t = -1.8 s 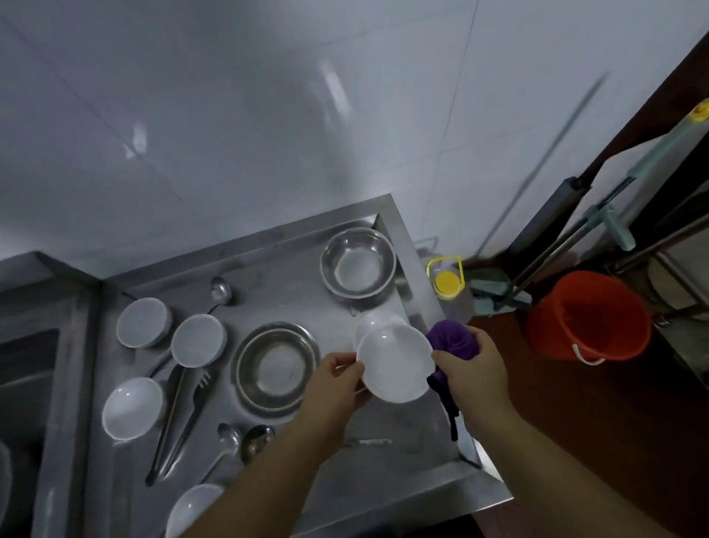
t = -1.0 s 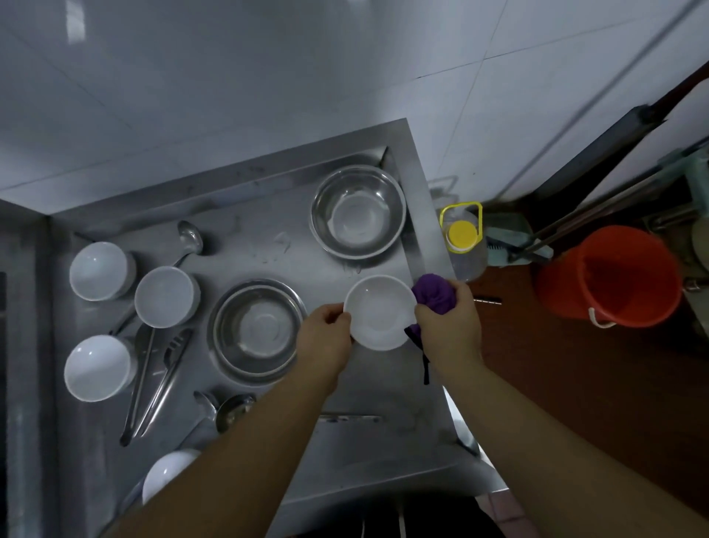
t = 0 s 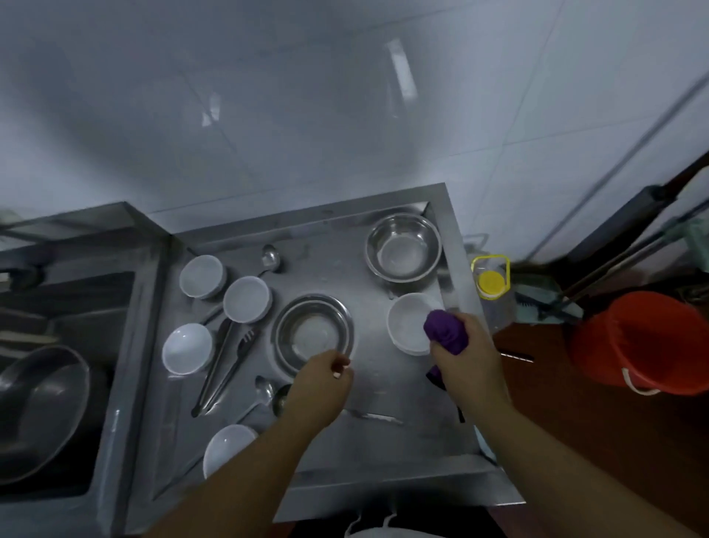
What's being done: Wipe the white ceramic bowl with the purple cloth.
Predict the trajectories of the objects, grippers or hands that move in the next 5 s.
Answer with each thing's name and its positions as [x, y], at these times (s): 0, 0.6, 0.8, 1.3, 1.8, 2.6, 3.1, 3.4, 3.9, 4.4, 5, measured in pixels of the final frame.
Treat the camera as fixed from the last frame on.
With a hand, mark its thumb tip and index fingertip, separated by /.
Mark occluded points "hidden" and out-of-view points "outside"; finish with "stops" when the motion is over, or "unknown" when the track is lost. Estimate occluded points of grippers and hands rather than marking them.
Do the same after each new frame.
purple cloth: [444, 332] [268, 419] [231, 450] [235, 466] [237, 457] outside outside outside outside outside outside
white ceramic bowl: [228, 450] [228, 450] [228, 450] [229, 459] [217, 459] [17, 415] outside outside outside outside outside
left hand: [349, 367]/[349, 364] [203, 441]/[209, 431] [169, 463]/[175, 459] [211, 472]/[217, 458] [198, 470]/[211, 470] outside/[48, 401] outside outside outside outside outside
right hand: [433, 346]/[438, 320] [268, 437]/[263, 409] [230, 471]/[227, 437] [234, 484]/[236, 452] [226, 471]/[236, 449] outside outside outside outside outside outside

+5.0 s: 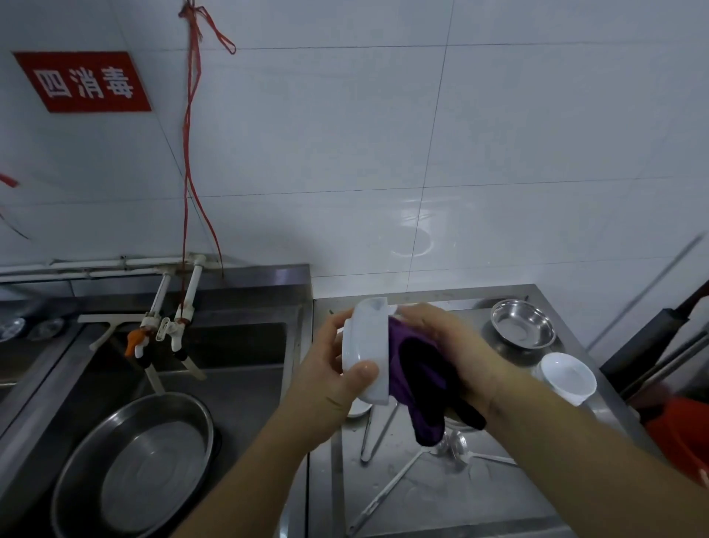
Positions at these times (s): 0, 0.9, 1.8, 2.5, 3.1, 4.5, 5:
purple cloth: [421, 377] [419, 378] [376, 325] [428, 346] [423, 336] [410, 311] [424, 357]
white ceramic bowl: [368, 351] [367, 320] [373, 374] [388, 342] [392, 364] [383, 308] [384, 331]
left hand: [382, 359]/[364, 311] [329, 320]/[352, 311] [378, 355]/[384, 346] [380, 355]/[385, 329] [377, 357]/[383, 336] [389, 324]/[403, 308] [407, 372]/[399, 375]
right hand: [390, 315]/[370, 337] [407, 318]/[387, 328] [367, 332]/[359, 296] [422, 298]/[383, 309] [416, 300]/[389, 316] [408, 297]/[409, 274] [398, 304]/[401, 321]

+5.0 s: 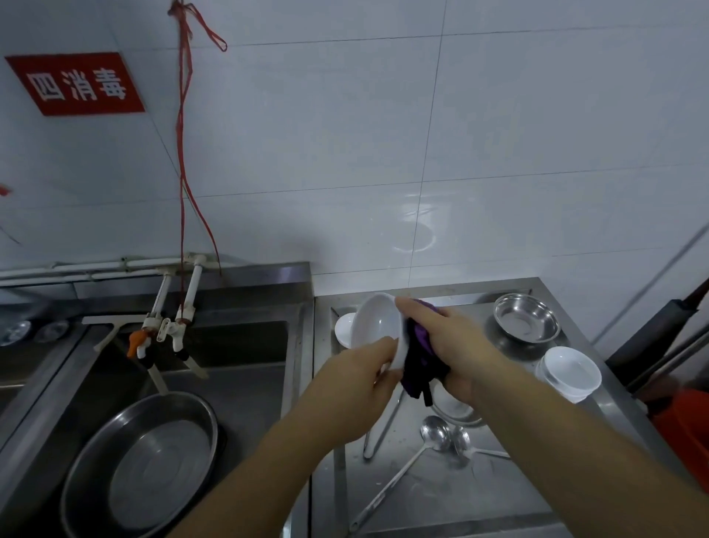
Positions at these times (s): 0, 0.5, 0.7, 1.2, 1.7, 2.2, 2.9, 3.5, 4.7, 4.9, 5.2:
purple cloth: [421, 355] [442, 388] [456, 398] [557, 402] [671, 408] [671, 433] [645, 431] [604, 422] [395, 408] [398, 412] [404, 406]
white ceramic bowl: [379, 329] [400, 348] [413, 362] [502, 385] [610, 397] [621, 434] [599, 438] stops
left hand: [403, 370]/[395, 373] [365, 335]/[363, 321] [376, 358]/[386, 355] [467, 376]/[477, 371] [577, 387]/[581, 382] [595, 424]/[595, 425] [571, 433]/[567, 432] [527, 435]/[515, 427] [341, 387]/[332, 388] [334, 393]/[329, 389] [336, 394]/[334, 398]
right hand: [393, 302]/[398, 319] [431, 331]/[413, 345] [445, 346]/[431, 350] [539, 382]/[546, 376] [649, 399]/[660, 388] [657, 436]/[671, 424] [635, 438]/[643, 426] [608, 439]/[600, 422] [398, 417]/[394, 400] [400, 422]/[397, 402] [404, 418]/[401, 400]

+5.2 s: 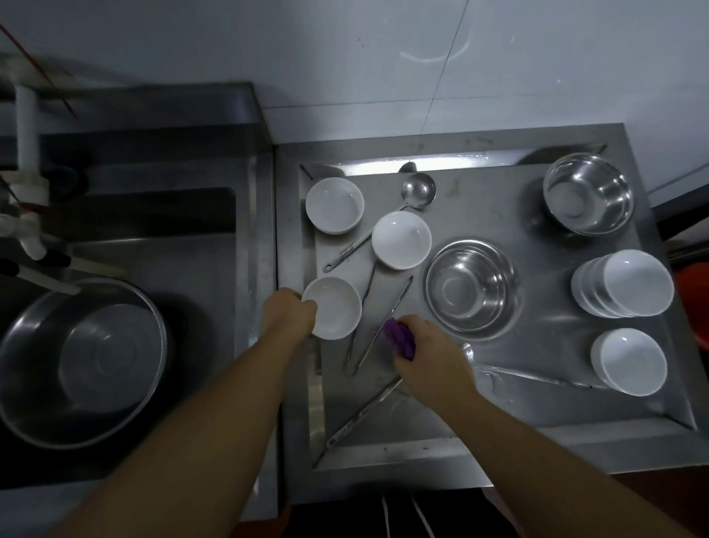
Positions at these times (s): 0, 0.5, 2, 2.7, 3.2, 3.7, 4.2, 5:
purple cloth: [400, 337] [386, 345] [642, 495] [673, 424] outside [663, 484] outside [623, 487]
white ceramic bowl: [331, 307] [336, 322] [541, 398] [564, 428] [572, 422] [621, 453] [626, 456] [566, 327]
left hand: [308, 307]/[305, 309] [316, 333]/[321, 327] outside/[538, 281] unknown
right hand: [399, 353]/[397, 327] [382, 335]/[384, 315] [596, 406]/[533, 399] [701, 352]/[683, 320] [674, 490]/[585, 426] [630, 383]/[604, 350] outside/[617, 389] outside/[578, 328]

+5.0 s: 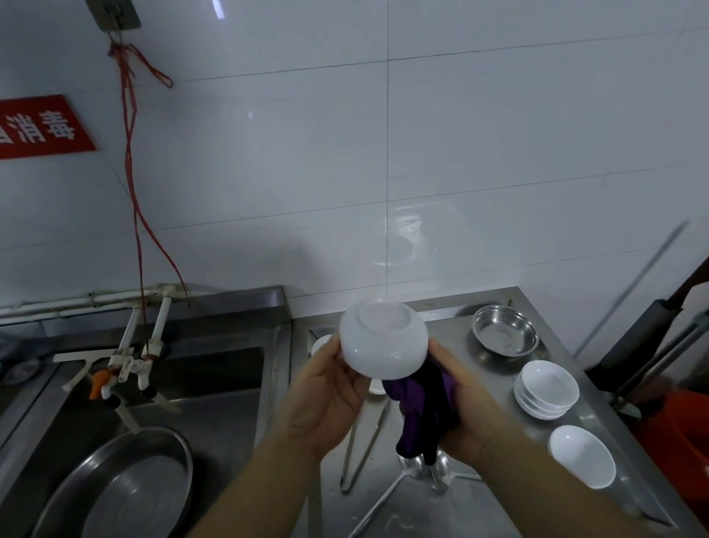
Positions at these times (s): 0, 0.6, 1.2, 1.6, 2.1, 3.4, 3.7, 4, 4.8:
purple cloth: [423, 405] [364, 327] [423, 315] [437, 341] [432, 348] [435, 366] [410, 360] [413, 345] [396, 412]
white ceramic bowl: [383, 338] [386, 343] [389, 349] [395, 342] [395, 360] [394, 345] [380, 328] [385, 336] [354, 377]
left hand: [341, 338]/[364, 331] [369, 362]/[383, 345] [369, 352]/[382, 343] [372, 347]/[384, 326] [364, 343]/[379, 329] [382, 345]/[391, 324] [386, 348]/[404, 333] [395, 357]/[410, 345] [316, 372]/[321, 366]
right hand: [424, 337]/[399, 346] [360, 363]/[350, 326] [425, 289]/[396, 300] [424, 300]/[398, 306] [412, 311]/[386, 320] [427, 322]/[405, 327] [421, 328]/[409, 320] [416, 316]/[407, 303] [385, 363]/[381, 363]

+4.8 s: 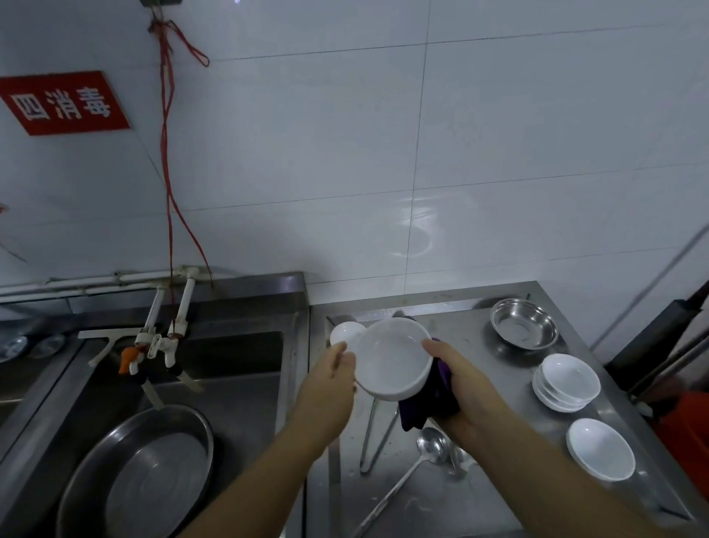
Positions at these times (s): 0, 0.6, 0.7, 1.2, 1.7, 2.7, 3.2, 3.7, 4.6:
purple cloth: [432, 394] [467, 440] [494, 451] outside outside [664, 442] [658, 440] [669, 422] [477, 400]
white ceramic bowl: [391, 358] [412, 404] [436, 415] [636, 485] [705, 518] [610, 444] [608, 442] stops
left hand: [353, 353]/[355, 347] [370, 389]/[383, 380] [394, 397]/[406, 389] [594, 465]/[587, 457] [656, 493]/[651, 489] [576, 440]/[576, 435] [575, 436]/[584, 430] [578, 437]/[568, 436] [416, 419]/[409, 417]
right hand: [422, 345]/[415, 347] [448, 409]/[455, 398] [474, 421]/[481, 411] [703, 508]/[708, 498] outside [653, 449]/[661, 435] [644, 448]/[655, 434] [662, 438]/[663, 420] [487, 413]/[475, 394]

